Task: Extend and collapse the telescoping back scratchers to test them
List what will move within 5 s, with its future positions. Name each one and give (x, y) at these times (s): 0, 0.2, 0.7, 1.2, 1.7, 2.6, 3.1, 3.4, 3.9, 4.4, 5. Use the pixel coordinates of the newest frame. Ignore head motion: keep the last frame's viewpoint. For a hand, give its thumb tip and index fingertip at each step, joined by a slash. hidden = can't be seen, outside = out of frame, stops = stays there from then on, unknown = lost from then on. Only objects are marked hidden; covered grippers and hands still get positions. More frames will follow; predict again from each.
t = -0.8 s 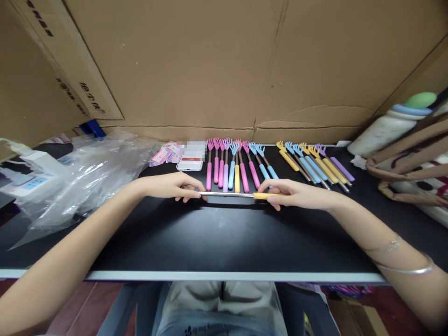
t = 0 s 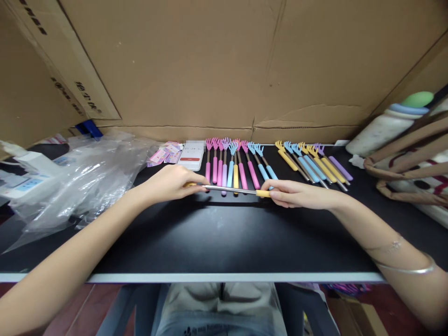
yellow handle grip: (272, 194) (271, 194) (271, 190) (270, 187) (270, 184) (269, 188) (270, 185) (268, 188) (266, 191) stops
left hand: (205, 189)/(207, 189) (207, 186)/(206, 184) (206, 184)/(199, 180) (209, 187)/(203, 187) (207, 188)/(203, 192) (208, 188)/(198, 186) (208, 190)/(201, 189) (209, 191)/(201, 189) (210, 192)/(201, 191) (210, 192)/(207, 195) (213, 193)/(205, 192)
right hand: (270, 194)/(265, 200) (269, 195)/(266, 200) (266, 190)/(268, 199) (266, 190)/(263, 191) (265, 188)/(262, 186) (263, 189)/(262, 193) (262, 188)/(262, 185) (262, 188)/(260, 190) (262, 189)/(261, 194) (261, 192)/(262, 189) (259, 191)/(260, 194)

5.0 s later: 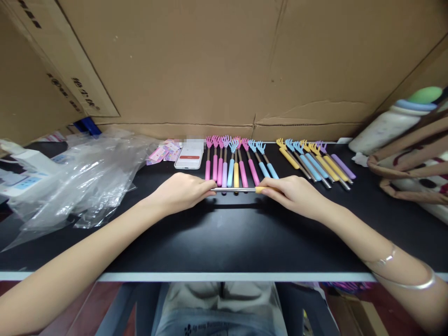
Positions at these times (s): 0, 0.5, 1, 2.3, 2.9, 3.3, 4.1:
left hand: (213, 191)/(205, 190) (212, 194)/(207, 191) (212, 194)/(209, 190) (212, 192)/(208, 187) (214, 194)/(206, 192) (208, 186)/(199, 184) (207, 185)/(197, 184)
right hand: (260, 189)/(260, 193) (262, 192)/(264, 187) (262, 192)/(265, 188) (260, 192)/(266, 188) (258, 192)/(261, 194) (267, 188)/(269, 184) (269, 192)/(265, 200)

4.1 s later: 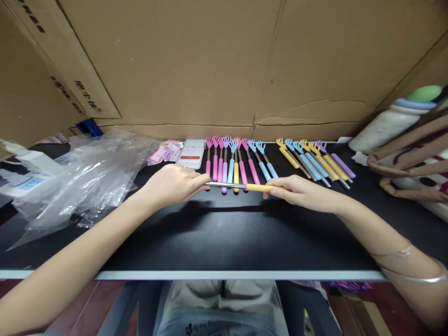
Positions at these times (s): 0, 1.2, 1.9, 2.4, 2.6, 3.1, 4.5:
metal back scratcher shaft with yellow claw: (224, 185) (225, 185) (225, 192) (225, 190) (227, 193) (227, 190) (229, 196)
yellow handle grip: (266, 189) (265, 184) (261, 195) (262, 191) (261, 191) (262, 189) (259, 194)
left hand: (207, 185)/(197, 184) (210, 189)/(206, 188) (212, 193)/(203, 190) (210, 193)/(204, 192) (212, 194)/(212, 201) (215, 192)/(210, 190) (219, 198)/(208, 199)
right hand: (268, 191)/(265, 200) (268, 187)/(267, 183) (260, 198)/(263, 204) (261, 194)/(262, 194) (262, 193)/(261, 191) (262, 192)/(259, 189) (259, 196)/(261, 196)

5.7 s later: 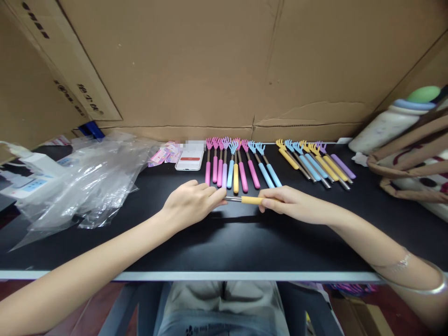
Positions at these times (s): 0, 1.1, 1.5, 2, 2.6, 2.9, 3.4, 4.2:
metal back scratcher shaft with yellow claw: (232, 199) (231, 198) (231, 196) (226, 198) (227, 188) (229, 191) (230, 198) (231, 199)
yellow handle grip: (260, 201) (259, 195) (261, 194) (263, 192) (264, 188) (264, 194) (261, 199) (265, 197)
left hand: (225, 197)/(215, 197) (224, 201)/(215, 203) (223, 199)/(217, 201) (215, 205)/(216, 209) (212, 188)/(207, 190) (213, 189)/(209, 190) (218, 196)/(208, 197) (219, 201)/(211, 209)
right hand: (259, 201)/(261, 213) (257, 198)/(262, 193) (259, 197)/(260, 190) (263, 195)/(262, 188) (262, 192)/(265, 188) (261, 194)/(263, 197) (260, 198)/(265, 208) (263, 200)/(267, 194)

